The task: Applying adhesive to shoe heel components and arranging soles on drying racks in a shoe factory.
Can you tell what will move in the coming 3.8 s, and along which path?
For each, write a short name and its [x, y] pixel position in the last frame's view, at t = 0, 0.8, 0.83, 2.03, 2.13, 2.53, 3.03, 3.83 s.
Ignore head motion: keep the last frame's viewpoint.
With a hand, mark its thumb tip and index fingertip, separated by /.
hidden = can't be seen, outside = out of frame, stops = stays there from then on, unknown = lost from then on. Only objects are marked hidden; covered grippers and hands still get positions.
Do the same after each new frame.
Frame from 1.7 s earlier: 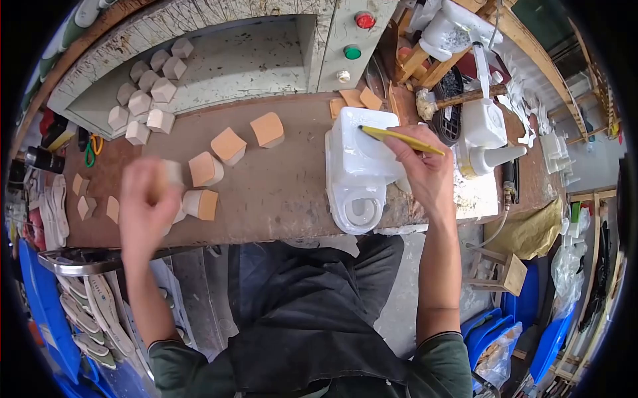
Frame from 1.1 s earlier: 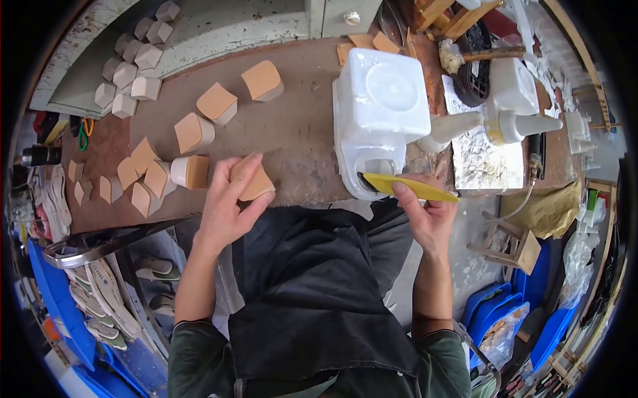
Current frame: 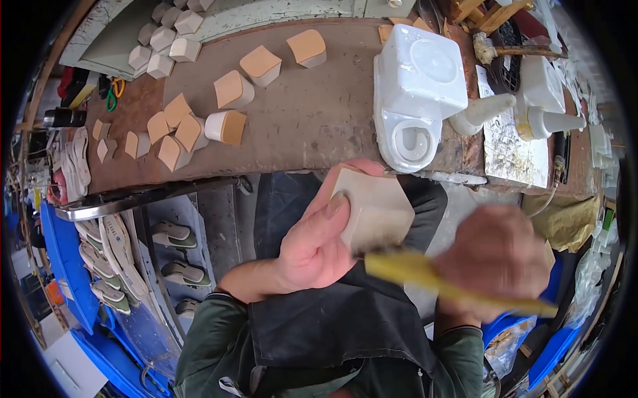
yellow glue brush: [454, 284] [438, 349] [451, 356] [487, 166] [481, 166] [447, 161] [455, 161] [442, 327]
beige block heel: [371, 211] [349, 263] [350, 268] [143, 78] stops
beige block heel: [138, 144] [138, 144] [138, 144] [145, 141] [135, 137] [297, 137] [302, 149] [361, 259]
left hand: [325, 190]/[373, 164] [296, 221]/[357, 191] [291, 222]/[355, 195] [153, 149]/[151, 123] [144, 150]/[135, 125] [295, 149]/[291, 105] [294, 177]/[306, 132] [309, 234]/[375, 183]
right hand: [444, 299]/[453, 279] [427, 352]/[427, 352] [438, 357]/[436, 360] [495, 164]/[490, 152] [485, 161]/[482, 148] [443, 157]/[441, 153] [450, 163]/[446, 164] [413, 339]/[434, 313]

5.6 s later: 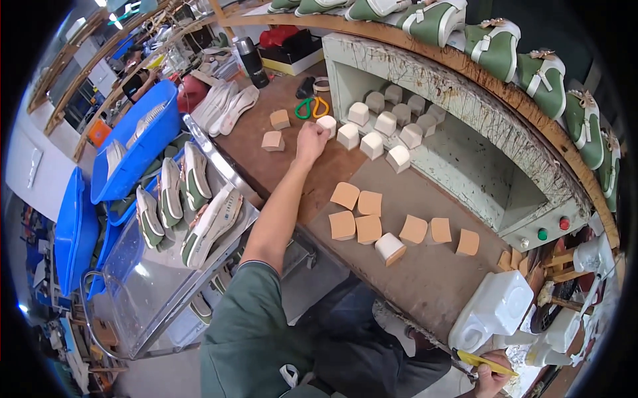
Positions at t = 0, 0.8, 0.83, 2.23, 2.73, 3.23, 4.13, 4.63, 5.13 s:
yellow glue brush: [484, 363] [480, 350] [479, 351] [488, 393] outside [483, 391] [478, 357] [479, 372] outside
beige block heel: [345, 195] [334, 190] [348, 212] [429, 376] [427, 385] [362, 173] [384, 175] stops
beige block heel: [370, 203] [370, 203] [370, 203] [370, 203] [370, 203] [370, 203] [421, 295] [429, 315] [443, 363]
left hand: [326, 132]/[321, 134] [345, 208]/[354, 181] [358, 223]/[368, 195] [427, 358]/[450, 358] [427, 367]/[450, 370] [359, 175]/[350, 183] [426, 307]/[432, 282] [426, 321]/[434, 287] [435, 340]/[457, 339]
right hand: [478, 367]/[482, 359] [479, 347]/[479, 344] [477, 349]/[477, 346] [488, 392]/[494, 386] outside [474, 397]/[483, 386] [475, 354]/[475, 351] [483, 366]/[477, 367] outside

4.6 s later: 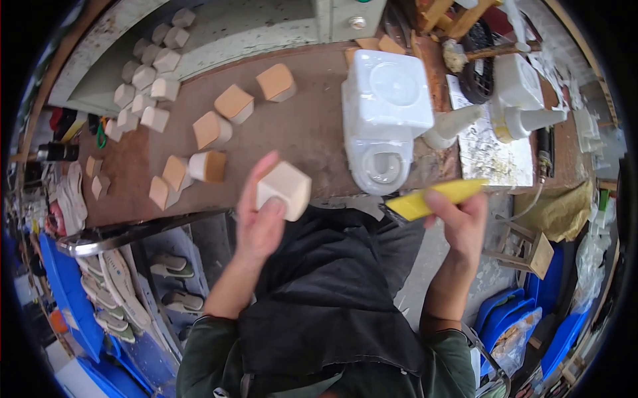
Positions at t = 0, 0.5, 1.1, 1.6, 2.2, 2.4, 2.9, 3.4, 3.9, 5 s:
yellow glue brush: [434, 199] [385, 320] [442, 319] [475, 292] [460, 197] [431, 171] [420, 176] [450, 203] [373, 316] [432, 324]
beige block heel: [284, 190] [332, 240] [323, 283] [211, 214] [139, 136] stops
beige block heel: [163, 192] [163, 192] [163, 192] [163, 192] [171, 187] [162, 204] [285, 174] [286, 187] [319, 244] [252, 256]
left hand: [279, 201]/[270, 155] [278, 226]/[331, 193] [266, 257]/[335, 228] [191, 209]/[201, 186] [185, 190]/[175, 162] [171, 211]/[152, 187] [297, 185]/[290, 152] [297, 208]/[279, 162] [285, 240]/[322, 192] [216, 239]/[259, 213]
right hand: [430, 189]/[426, 194] [372, 326]/[379, 319] [428, 324]/[438, 300] [462, 312]/[469, 279] [461, 197]/[456, 185] [427, 169]/[425, 167] [409, 172]/[409, 168] [453, 195]/[447, 189] [377, 321]/[392, 300] [426, 323]/[421, 319]

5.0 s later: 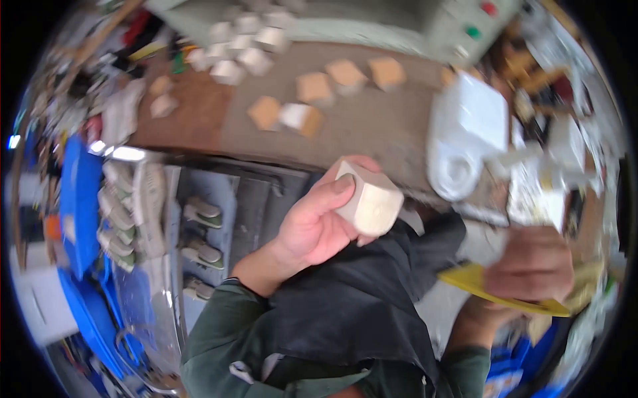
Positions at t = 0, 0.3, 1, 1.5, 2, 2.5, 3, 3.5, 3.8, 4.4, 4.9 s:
yellow glue brush: [498, 294] [506, 226] [484, 198] [486, 199] [495, 228] [460, 273] [509, 229] [467, 298] [491, 281] [497, 203] [483, 196]
beige block heel: [368, 199] [207, 95] [210, 76] stops
beige block heel: [265, 113] [265, 113] [270, 127] [378, 146] [392, 169] [421, 205] [424, 216] [409, 219] [359, 191] [247, 92] [247, 92]
beige block heel: [300, 118] [300, 118] [300, 118] [300, 118] [300, 118] [300, 118] [300, 118] [300, 118] [300, 118] [310, 120] [309, 135]
left hand: [336, 173]/[373, 170] [210, 97]/[211, 106] [270, 138]/[264, 115] [378, 163]/[386, 128] [382, 182]/[386, 142] [384, 189]/[417, 172] [383, 192]/[425, 181] [376, 181]/[408, 179] [330, 181]/[359, 158] [306, 137]/[304, 104] [319, 150]/[312, 123]
right hand: [492, 295]/[493, 286] [509, 233]/[503, 221] [479, 194]/[480, 189] [478, 194]/[476, 192] [497, 224]/[493, 219] [458, 269]/[475, 257] [505, 227]/[511, 218] [459, 307]/[464, 301] [471, 289]/[483, 267] [496, 203]/[494, 199] [475, 192]/[475, 188]

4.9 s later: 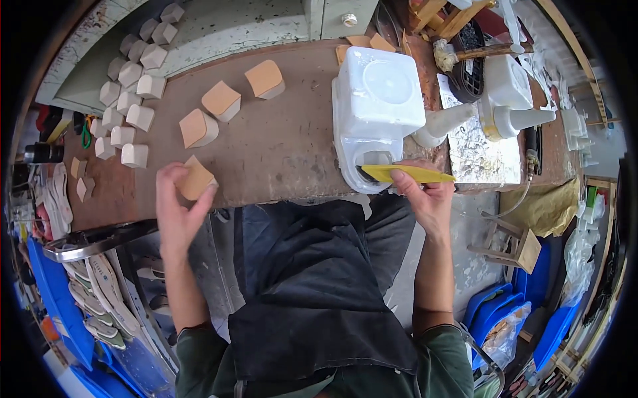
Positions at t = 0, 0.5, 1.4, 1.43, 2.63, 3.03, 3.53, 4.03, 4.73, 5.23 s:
yellow glue brush: [407, 174] [433, 202] [397, 306] [414, 278] [419, 190] [406, 160] [404, 176] [416, 224] [425, 295] [456, 306]
beige block heel: [196, 179] [263, 197] [305, 290] [301, 290] [119, 164] stops
beige block heel: [198, 128] [198, 128] [198, 128] [198, 128] [198, 128] [193, 127] [230, 169] [294, 205] [305, 288] [290, 303]
left hand: [212, 191]/[193, 168] [242, 206]/[246, 163] [248, 271]/[305, 227] [244, 272]/[302, 228] [125, 170]/[125, 177] [208, 140]/[188, 108] [235, 185]/[217, 151] [256, 204]/[286, 166] [260, 273]/[316, 221] [231, 282]/[295, 227]
right hand: [396, 174]/[395, 168] [422, 199]/[419, 193] [410, 305]/[413, 290] [422, 281]/[423, 263] [419, 198]/[415, 181] [405, 160]/[403, 153] [393, 175]/[394, 170] [416, 221]/[412, 208] [409, 314]/[415, 284] [430, 308]/[442, 276]

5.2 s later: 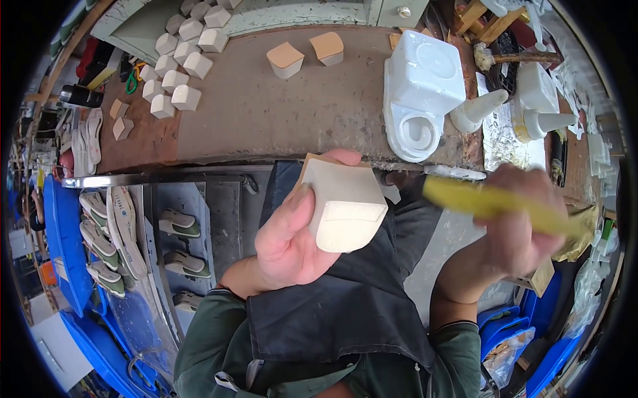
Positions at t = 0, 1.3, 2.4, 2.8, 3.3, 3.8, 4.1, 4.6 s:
yellow glue brush: [503, 206] [459, 146] [426, 166] [437, 217] [413, 289] [503, 194] [462, 165] [450, 143]
beige block heel: [344, 204] [143, 118] stops
beige block heel: [285, 60] [285, 60] [355, 147] [352, 181] [329, 210] [194, 152] [167, 127] [166, 123]
left hand: [287, 176]/[352, 146] [275, 73]/[266, 55] [312, 139]/[349, 123] [314, 161]/[358, 147] [276, 171]/[337, 153] [193, 148]/[197, 145] [183, 137]/[178, 142] [328, 66]/[327, 32]
right hand: [482, 204]/[488, 179] [455, 142]/[454, 139] [423, 169]/[427, 156] [420, 239]/[428, 211] [428, 295]/[443, 277] [503, 222]/[500, 186] [461, 171]/[458, 161] [446, 139]/[444, 136]

